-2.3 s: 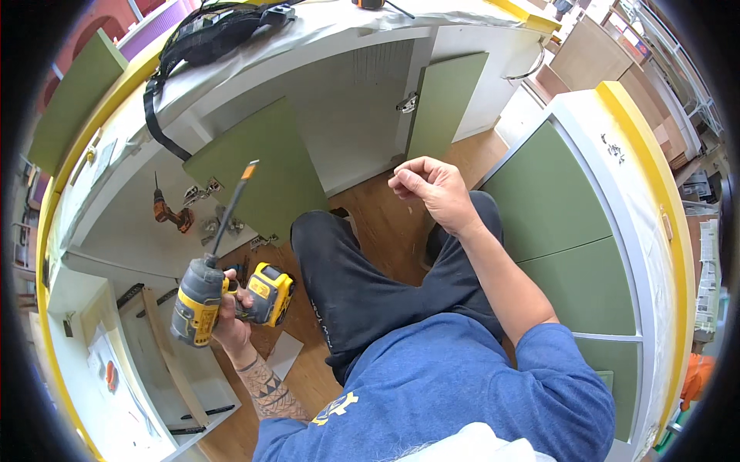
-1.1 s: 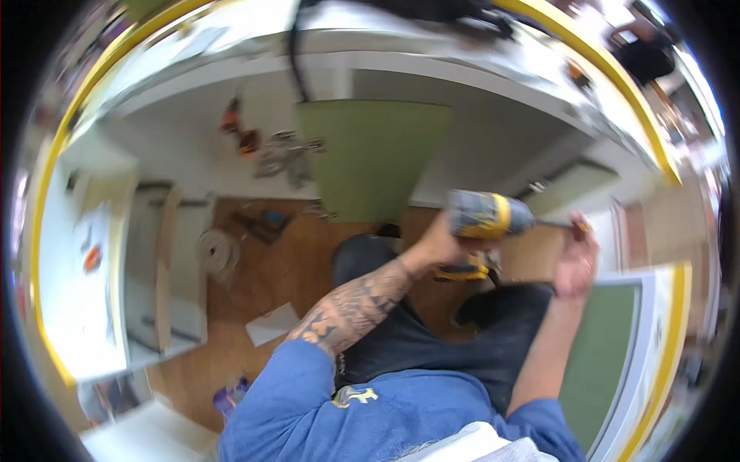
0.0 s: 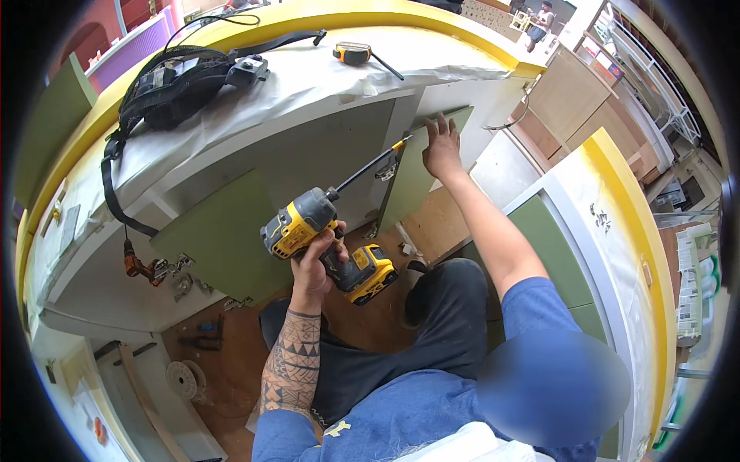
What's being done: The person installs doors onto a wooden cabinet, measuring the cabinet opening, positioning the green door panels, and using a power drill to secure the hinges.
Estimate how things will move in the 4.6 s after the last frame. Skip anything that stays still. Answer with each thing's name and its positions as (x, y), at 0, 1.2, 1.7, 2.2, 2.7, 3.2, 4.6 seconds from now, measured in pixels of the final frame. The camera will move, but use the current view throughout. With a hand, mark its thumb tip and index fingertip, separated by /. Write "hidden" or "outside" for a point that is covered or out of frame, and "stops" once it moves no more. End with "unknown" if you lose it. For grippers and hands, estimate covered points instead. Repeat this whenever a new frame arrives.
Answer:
yellow and black cordless drill: (318, 237) (312, 239) (303, 241) (275, 268) (262, 288) (263, 281) (274, 265)
green cabinet door with hinges: (225, 240) (225, 240) (225, 240) (225, 240) (302, 228) (417, 194) (454, 179)
green cabinet door with hinges: (416, 171) (468, 164) (458, 164) (487, 144) stops
left hand: (330, 231)/(334, 222) (320, 232)/(326, 225) (315, 238)/(315, 221) (269, 271)/(293, 244) (234, 297)/(255, 265) (234, 284)/(255, 256) (252, 263)/(279, 237)
right hand: (432, 145)/(430, 115) (501, 119)/(495, 118) (450, 122)/(452, 117) (259, 184)/(245, 163) (304, 213)/(295, 194) (430, 154)/(427, 135) (471, 134)/(484, 124)

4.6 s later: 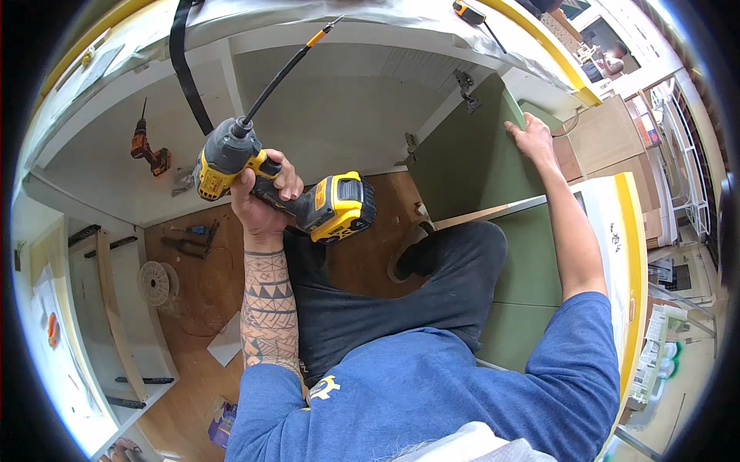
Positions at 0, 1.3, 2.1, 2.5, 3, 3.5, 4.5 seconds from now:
yellow and black cordless drill: (264, 179) (343, 151) (387, 99) (394, 93) (404, 94) (401, 93) (407, 96)
left hand: (240, 171)/(278, 151) (359, 140)/(366, 142) (402, 87)/(405, 94) (411, 79)/(413, 87) (421, 80)/(422, 88) (419, 79)/(418, 86) (423, 81)/(423, 91)
right hand: (506, 120)/(522, 117) (505, 95)/(515, 86) (508, 93)/(518, 88) (507, 90)/(517, 77) stops

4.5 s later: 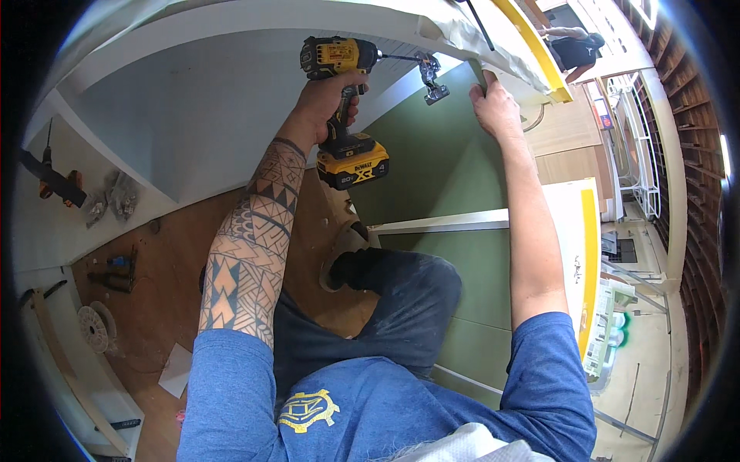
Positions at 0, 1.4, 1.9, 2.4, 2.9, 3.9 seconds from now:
yellow and black cordless drill: (341, 92) (336, 92) (333, 93) (331, 94) (313, 97) (307, 97)
left hand: (365, 73)/(364, 84) (362, 76)/(358, 89) (359, 76)/(357, 90) (361, 76)/(362, 90) (334, 73)/(334, 85) (334, 77)/(334, 89)
right hand: (472, 82)/(485, 69) (470, 85)/(481, 71) (466, 82)/(480, 68) (482, 92)/(500, 77) (595, 245)/(597, 240) (574, 233)/(574, 231)

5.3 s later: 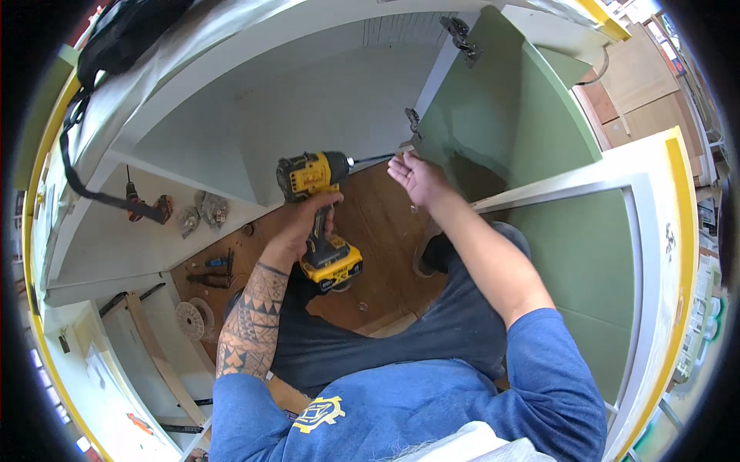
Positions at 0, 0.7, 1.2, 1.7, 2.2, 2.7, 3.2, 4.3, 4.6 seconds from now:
yellow and black cordless drill: (316, 199) (309, 203) (318, 190) (345, 155) (351, 154) stops
left hand: (333, 191)/(338, 195) (321, 195)/(329, 198) (325, 177)/(337, 183) (354, 150)/(358, 155) (361, 149)/(365, 155) stops
right hand: (405, 150)/(399, 151) (398, 150)/(391, 152) (398, 146)/(390, 150) (355, 167)/(351, 170) (351, 167)/(348, 170) (359, 159)/(354, 164) (362, 160)/(357, 164) (361, 174)/(355, 178) (343, 172)/(339, 179)

